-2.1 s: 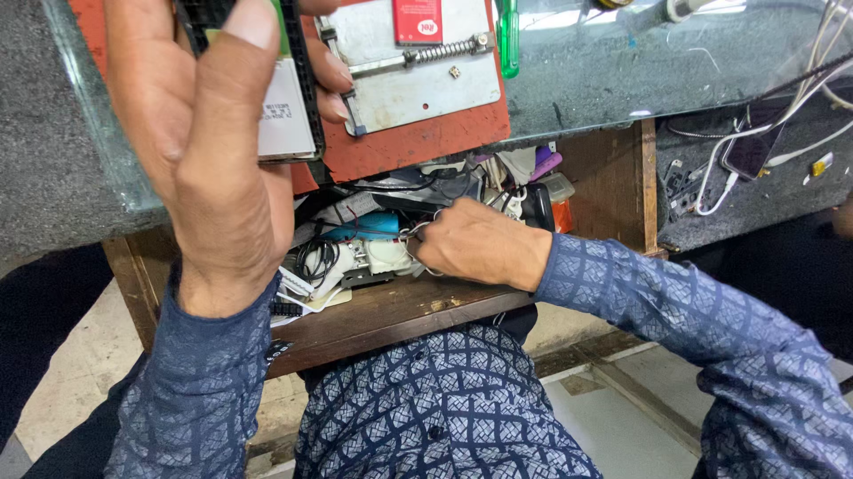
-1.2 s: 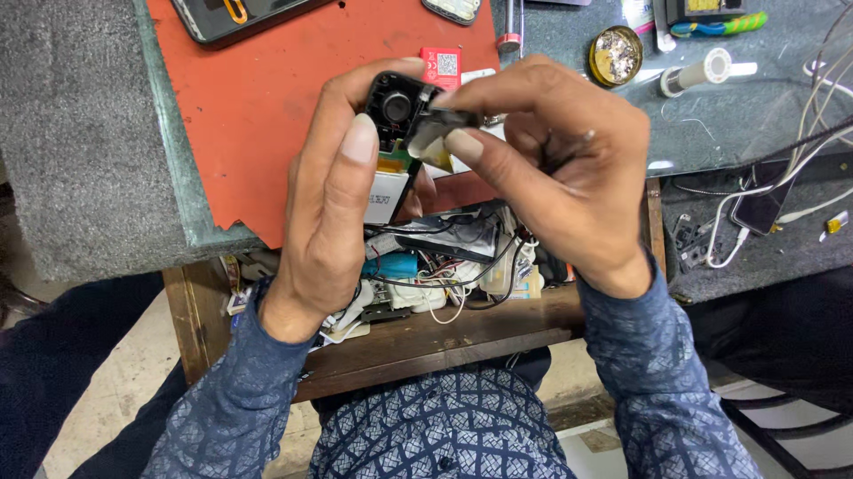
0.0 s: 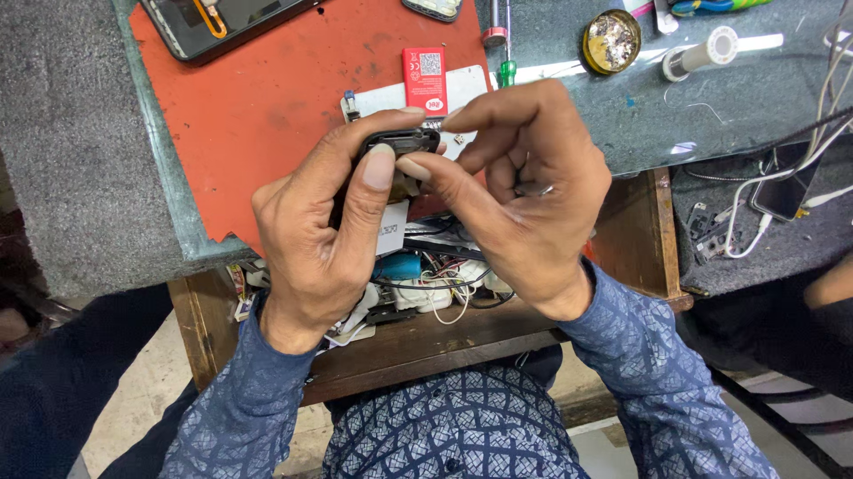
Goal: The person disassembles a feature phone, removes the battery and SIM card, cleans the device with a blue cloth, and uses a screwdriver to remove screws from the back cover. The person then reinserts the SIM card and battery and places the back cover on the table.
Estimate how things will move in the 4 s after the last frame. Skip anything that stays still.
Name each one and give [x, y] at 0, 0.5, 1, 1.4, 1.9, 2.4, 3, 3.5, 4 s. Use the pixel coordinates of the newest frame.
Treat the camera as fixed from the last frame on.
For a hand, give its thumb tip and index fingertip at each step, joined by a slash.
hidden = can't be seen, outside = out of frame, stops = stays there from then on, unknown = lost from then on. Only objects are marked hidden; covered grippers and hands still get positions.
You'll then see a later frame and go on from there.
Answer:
black feature phone body with screen and circuit board: [391, 206] [402, 212] [400, 183] [411, 163] [417, 181] [413, 174] [369, 137] [374, 135] [415, 145]
small black screen bracket with silver plate: [404, 146] [416, 160] [414, 136] [443, 126] [452, 148] [456, 148] [402, 193] [396, 197] [419, 194]
metal tweezers: [536, 190] [513, 184] [545, 143] [512, 147] [492, 142] [520, 131] [497, 183] [513, 169] [531, 153]
left hand: [384, 152]/[405, 125] [398, 160]/[413, 121] [362, 156]/[407, 93] [390, 198]/[407, 95] [393, 218]/[410, 101] [394, 182]/[368, 52] [396, 167]/[388, 144] [395, 165]/[398, 131] [396, 188]/[409, 105]
right hand: [423, 159]/[465, 122] [420, 158]/[441, 150] [438, 137]/[448, 115] [408, 162]/[454, 112] [403, 167]/[418, 123] [433, 140]/[448, 123] [427, 156]/[435, 175] [450, 145]/[442, 139] [435, 141]/[466, 86]

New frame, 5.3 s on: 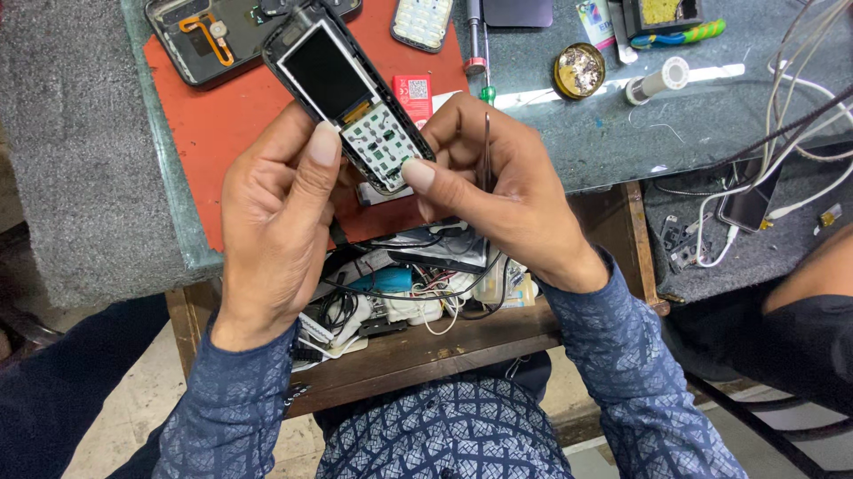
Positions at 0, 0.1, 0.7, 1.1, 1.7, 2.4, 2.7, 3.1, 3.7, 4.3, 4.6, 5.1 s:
black feature phone body with screen and circuit board: [349, 104] [344, 112] [339, 153] [292, 337] [345, 441] [369, 438] [357, 441] [371, 436] [364, 442] [363, 442] [356, 437] [345, 438]
metal tweezers: [488, 153] [474, 163] [508, 139] [532, 122] stops
left hand: [325, 136]/[360, 110] [331, 138]/[366, 114] [333, 151]/[351, 110] [309, 366]/[304, 284] [340, 455]/[352, 414] [355, 462]/[369, 422] [348, 462]/[365, 418] [354, 459]/[372, 423] [349, 461]/[373, 431] [349, 465]/[370, 432] [343, 468]/[364, 427] [328, 464]/[344, 423]
right hand: [418, 175]/[426, 164] [409, 176]/[416, 171] [514, 98]/[531, 81] [475, 444]/[421, 423] [415, 453]/[370, 422] [409, 447]/[395, 432] [419, 455]/[387, 440] [411, 446]/[397, 433] [410, 440]/[394, 434] [404, 443]/[388, 436] [411, 441]/[385, 436] [405, 454]/[366, 438]

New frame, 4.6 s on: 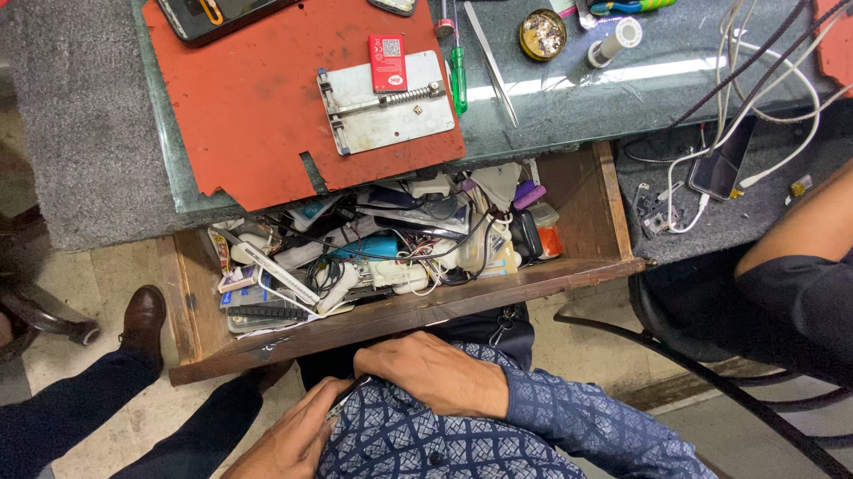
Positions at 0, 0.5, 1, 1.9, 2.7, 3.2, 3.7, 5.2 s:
black feature phone body with screen and circuit board: [345, 398] [334, 400] [223, 264] [265, 113] [174, 186] stops
dark phone front cover with white keypad: [393, 4] [393, 4] [393, 4] outside [240, 369] [35, 446] outside outside
left hand: [331, 425]/[352, 388] [317, 421]/[334, 386] [229, 294]/[202, 219] [275, 125]/[199, 42] [200, 369]/[248, 326] outside/[3, 392] outside outside
right hand: [390, 380]/[366, 375] [382, 388]/[345, 370] [497, 135]/[484, 109] [382, 18]/outside unknown

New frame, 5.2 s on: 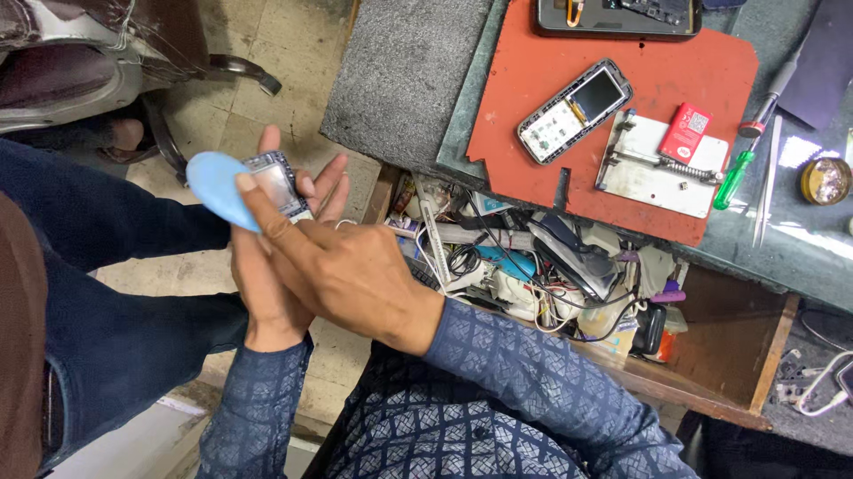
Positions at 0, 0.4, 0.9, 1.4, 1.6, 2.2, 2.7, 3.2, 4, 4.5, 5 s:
dark phone front cover with white keypad: [279, 190] [266, 182] [221, 156] [215, 168] [263, 168] [332, 157] [353, 153] [492, 181] [617, 194] [666, 239] [677, 248]
light blue cleaning brush: [229, 193] [236, 158] [236, 195] [296, 234] [302, 136] [345, 216] [403, 265] [489, 247] [750, 300] [732, 318] [706, 340]
left hand: [229, 191]/[268, 138] [195, 170]/[236, 107] [166, 158]/[180, 100] [156, 159]/[181, 99] [217, 150]/[261, 102] [280, 125]/[323, 76] [308, 111]/[355, 60] [478, 130]/[531, 93] [611, 159]/[664, 117] [695, 184]/[729, 173] [685, 184]/[737, 181]
right hand: [287, 236]/[260, 164] [295, 236]/[279, 170] [284, 255]/[255, 179] [325, 290]/[307, 222] [345, 220]/[338, 155] [376, 274]/[360, 205] [426, 289]/[413, 235] [503, 272]/[530, 207] [712, 344]/[769, 317] [739, 358]/[753, 321] [736, 359]/[730, 323]

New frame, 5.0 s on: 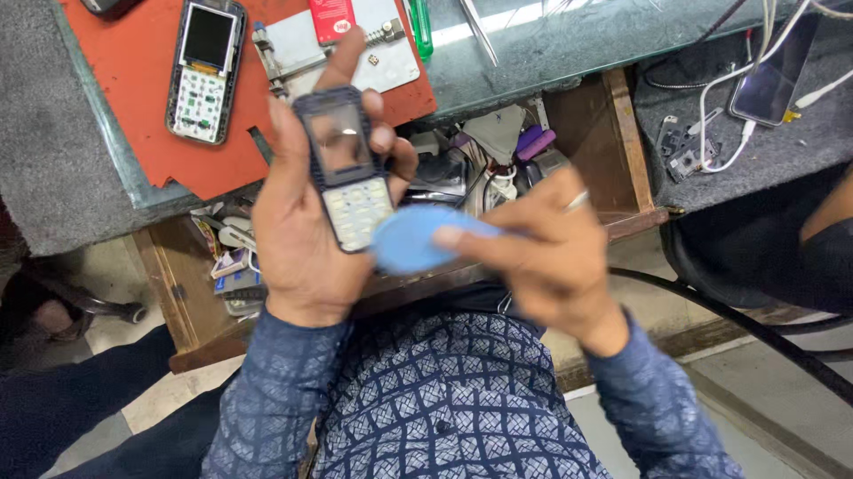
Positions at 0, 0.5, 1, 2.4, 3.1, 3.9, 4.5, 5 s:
black feature phone body with screen and circuit board: [205, 71] [205, 71] [205, 71] [214, 183] [216, 186] [211, 189] [218, 181] [200, 162]
dark phone front cover with white keypad: [344, 169] [367, 268] [331, 192] [150, 221] [151, 225] [146, 227] [101, 212] [64, 212]
light blue cleaning brush: [426, 239] outside outside [231, 65] [262, 143] [163, 65] [280, 85] [288, 44]
left hand: [259, 116]/[351, 61] [374, 208]/[390, 181] [309, 160]/[275, 65] [199, 219]/[154, 154] [201, 219]/[160, 155] [197, 222]/[148, 153] [193, 203]/[63, 152] [180, 188]/[8, 137]
right hand: [485, 231]/[420, 215] [586, 44]/outside outside [285, 125]/[204, 63] [314, 184]/[243, 132] [234, 110]/[159, 57] [336, 60]/[288, 45] unknown

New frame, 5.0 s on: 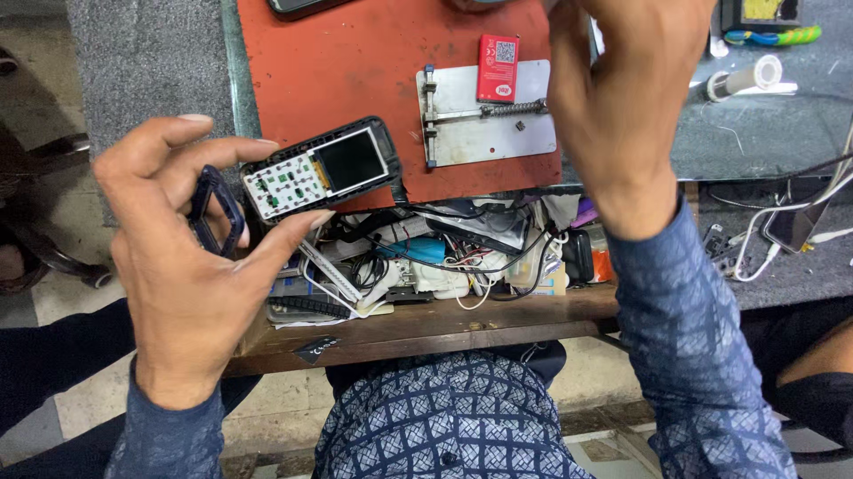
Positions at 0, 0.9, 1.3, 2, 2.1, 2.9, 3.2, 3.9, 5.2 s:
black feature phone body with screen and circuit board: [319, 170] [452, 171] [434, 232] [424, 142] [390, 136] [374, 106] stops
dark phone front cover with white keypad: [217, 213] [330, 242] [377, 267] [385, 347] [430, 370] [324, 407] [344, 416] hidden hidden
light blue cleaning brush: [445, 80] [516, 4] [516, 4] [516, 4] [516, 4] [516, 4] hidden hidden hidden
left hand: [317, 201]/[196, 132] [279, 164]/[322, 148] [314, 211]/[360, 169] [405, 339]/[403, 242] [439, 372]/[443, 267] [321, 419]/[340, 368] [331, 428]/[352, 390] [354, 435]/[374, 387] [345, 444]/[377, 386]

